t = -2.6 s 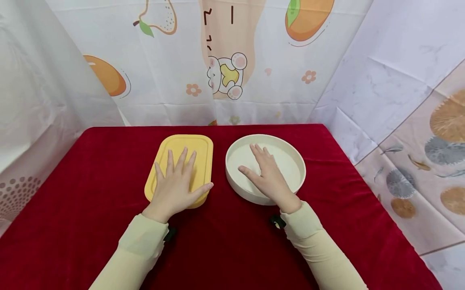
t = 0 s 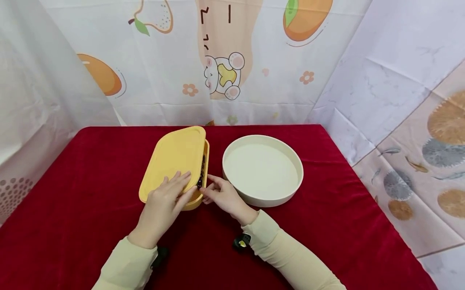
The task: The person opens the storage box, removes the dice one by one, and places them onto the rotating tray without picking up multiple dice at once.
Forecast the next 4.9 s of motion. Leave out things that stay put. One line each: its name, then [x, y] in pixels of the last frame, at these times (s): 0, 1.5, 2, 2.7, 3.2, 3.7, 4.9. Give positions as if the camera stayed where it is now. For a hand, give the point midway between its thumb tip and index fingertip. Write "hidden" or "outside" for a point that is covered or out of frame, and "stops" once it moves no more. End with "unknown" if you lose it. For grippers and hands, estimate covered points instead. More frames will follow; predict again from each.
yellow plastic box lid: [174, 163] [113, 158] [119, 163] [126, 169] [127, 172] stops
left hand: [190, 185] [68, 165] unknown
right hand: [200, 183] [200, 182] [200, 182] [200, 183] [200, 183] [200, 183] [255, 149]

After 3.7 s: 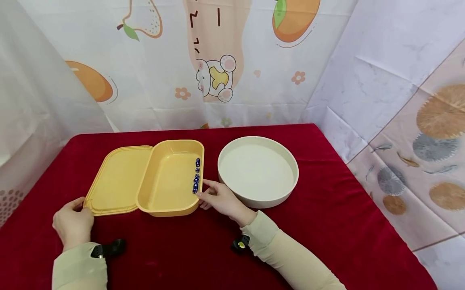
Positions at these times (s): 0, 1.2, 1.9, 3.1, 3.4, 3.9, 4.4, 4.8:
left hand: [76, 204] [126, 158] [177, 166] [196, 179] [194, 179] [195, 187] [195, 194] [195, 196]
right hand: [195, 187] [249, 151] [280, 150] [297, 159] [295, 161] [291, 166] stops

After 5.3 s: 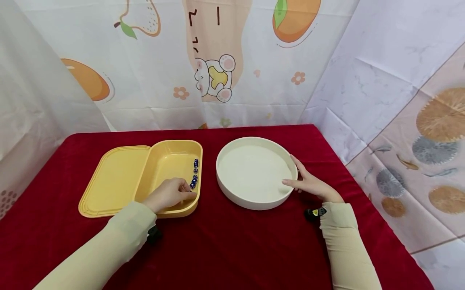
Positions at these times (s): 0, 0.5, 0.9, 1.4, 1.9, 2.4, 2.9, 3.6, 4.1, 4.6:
blue die with white pips: hidden hidden hidden [225, 152] [241, 143] [255, 159] [260, 170] [258, 180] [258, 183] [258, 186]
left hand: [190, 196] [190, 179] [200, 170] [227, 156] [244, 145] [258, 161] [262, 173] [260, 185] [260, 186] [261, 182]

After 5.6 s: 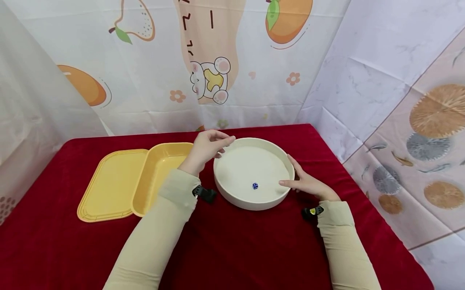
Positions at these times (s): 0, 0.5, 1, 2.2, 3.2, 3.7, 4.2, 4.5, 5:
left hand: [230, 139] [202, 142] [190, 149] [193, 165] [192, 159] [191, 143] [209, 134] [221, 132] [234, 133]

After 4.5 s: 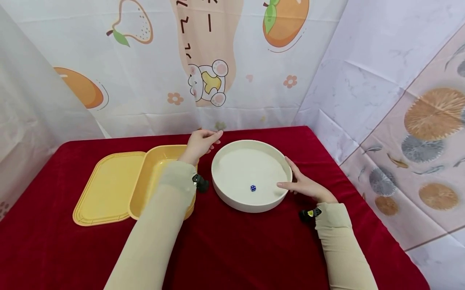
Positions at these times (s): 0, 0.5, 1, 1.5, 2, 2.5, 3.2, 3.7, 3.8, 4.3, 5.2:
blue die with white pips: hidden hidden hidden [247, 142] [252, 147] [249, 153] [243, 160] stops
left hand: [219, 134] [232, 135] [244, 140] [248, 143] [254, 148] [251, 156] [245, 163] [244, 165] [244, 164] [252, 150] [258, 128]

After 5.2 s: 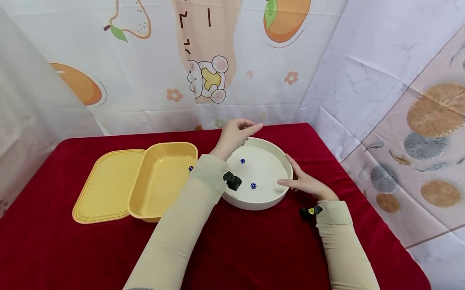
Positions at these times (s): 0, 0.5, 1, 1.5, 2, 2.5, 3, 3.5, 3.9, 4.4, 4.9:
left hand: [258, 125] [238, 124] [218, 126] [204, 132] [190, 142] [187, 155] [188, 162] [191, 169] [191, 169] [190, 167] [184, 158]

